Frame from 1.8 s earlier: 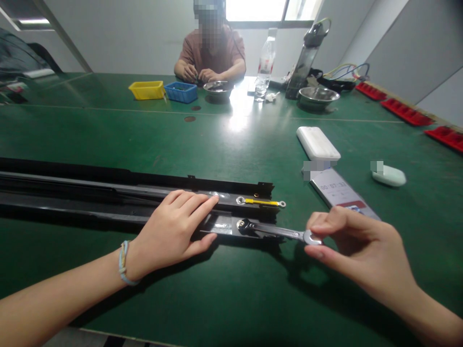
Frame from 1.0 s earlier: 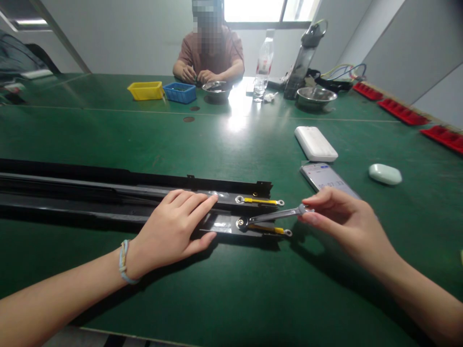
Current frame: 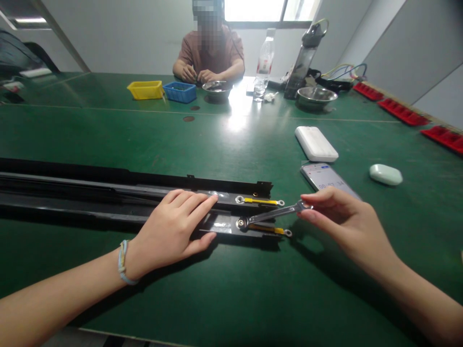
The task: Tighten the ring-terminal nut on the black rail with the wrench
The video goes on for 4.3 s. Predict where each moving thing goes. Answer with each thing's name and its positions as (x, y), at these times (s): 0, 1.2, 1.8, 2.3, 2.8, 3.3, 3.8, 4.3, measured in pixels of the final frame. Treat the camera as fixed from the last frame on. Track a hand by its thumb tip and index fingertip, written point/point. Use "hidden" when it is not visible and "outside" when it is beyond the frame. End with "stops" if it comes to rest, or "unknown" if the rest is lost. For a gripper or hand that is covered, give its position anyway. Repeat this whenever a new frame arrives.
silver combination wrench: (274, 214) (279, 222) (275, 216) (278, 228) (273, 211) (275, 216) (277, 221) (274, 212)
right hand: (298, 212)/(301, 205) (300, 230)/(311, 222) (299, 214)/(305, 210) (300, 246)/(318, 237) (295, 205)/(298, 200) (297, 218)/(308, 213) (297, 235)/(316, 228) (295, 212)/(305, 209)

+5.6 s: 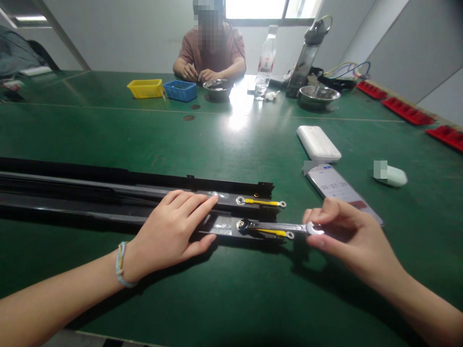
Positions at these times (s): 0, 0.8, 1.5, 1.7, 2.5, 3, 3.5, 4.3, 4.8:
silver combination wrench: (280, 227) (284, 222) (283, 226) (276, 223) (307, 268) (295, 239) (299, 247) (291, 239) (289, 239)
left hand: (213, 232)/(216, 200) (217, 240)/(220, 204) (211, 241)/(215, 204) (207, 242)/(211, 205) (221, 255)/(225, 215) (219, 253)/(222, 214) (219, 254)/(223, 215) (217, 254)/(221, 215) (216, 252)/(219, 214)
right hand: (303, 239)/(322, 230) (312, 221)/(318, 214) (312, 232)/(322, 223) (307, 225)/(314, 214) (340, 303)/(369, 291) (327, 246)/(333, 235) (332, 261)/(348, 251) (322, 244)/(330, 237) (322, 247)/(331, 238)

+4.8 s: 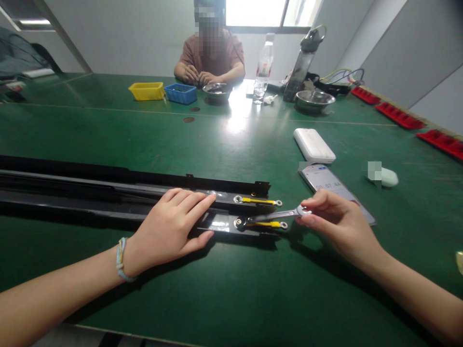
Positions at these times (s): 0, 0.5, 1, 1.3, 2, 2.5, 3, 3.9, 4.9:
silver combination wrench: (273, 216) (276, 220) (272, 210) (277, 214) (277, 214) (273, 211) (279, 226) (276, 218) (274, 211)
right hand: (298, 220)/(306, 214) (299, 227)/(312, 220) (300, 206)/(300, 200) (303, 216)/(310, 210) (302, 217)/(309, 212) (300, 210)/(304, 206) (306, 239)/(323, 232) (303, 222)/(317, 218) (299, 206)/(304, 205)

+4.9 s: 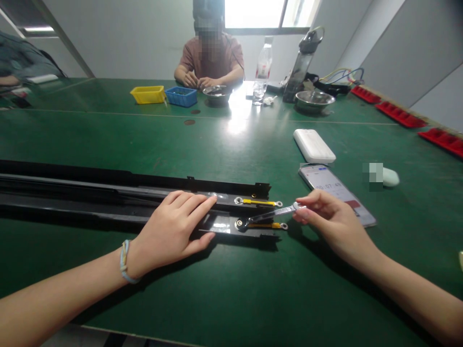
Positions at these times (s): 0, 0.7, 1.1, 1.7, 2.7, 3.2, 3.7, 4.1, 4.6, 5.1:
silver combination wrench: (271, 214) (275, 223) (270, 213) (274, 217) (269, 214) (273, 217) (270, 214) (276, 223) (275, 224) (273, 217)
right hand: (294, 210)/(299, 208) (298, 234)/(315, 225) (295, 210)/(297, 205) (299, 220)/(307, 216) (296, 208)/(295, 201) (298, 223)/(308, 216) (293, 215)/(299, 210) (296, 232)/(311, 222) (298, 234)/(312, 226) (296, 216)/(303, 213)

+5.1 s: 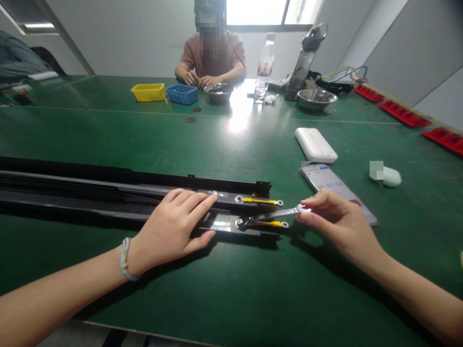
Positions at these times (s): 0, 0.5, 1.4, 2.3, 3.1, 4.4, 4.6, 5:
silver combination wrench: (273, 215) (277, 224) (271, 213) (273, 216) (272, 213) (270, 211) (270, 211) (274, 227)
right hand: (297, 215)/(304, 212) (299, 237)/(319, 232) (294, 210)/(301, 209) (293, 220)/(306, 214) (293, 215)/(302, 210) (297, 207)/(296, 202) (297, 213)/(297, 205) (298, 245)/(311, 234)

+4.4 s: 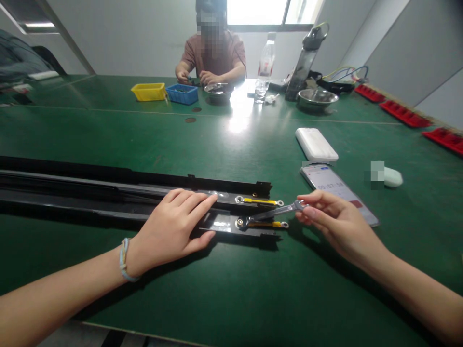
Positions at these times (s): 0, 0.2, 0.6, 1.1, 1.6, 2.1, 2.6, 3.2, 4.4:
silver combination wrench: (271, 213) (272, 213) (276, 230) (274, 218) (275, 222) (273, 215) (289, 219) (296, 204) (284, 198)
left hand: (213, 229)/(216, 198) (212, 229)/(216, 198) (214, 228)/(217, 197) (212, 230)/(216, 198) (213, 228)/(217, 198) (212, 227)/(215, 197) (218, 233)/(214, 199) (231, 231)/(229, 192) (225, 210)/(214, 184)
right hand: (299, 209)/(298, 203) (299, 215)/(300, 207) (301, 249)/(315, 237) (300, 223)/(305, 215) (300, 231)/(310, 223) (298, 218)/(301, 211) (321, 226)/(330, 218) (335, 207)/(335, 199) (315, 213)/(330, 203)

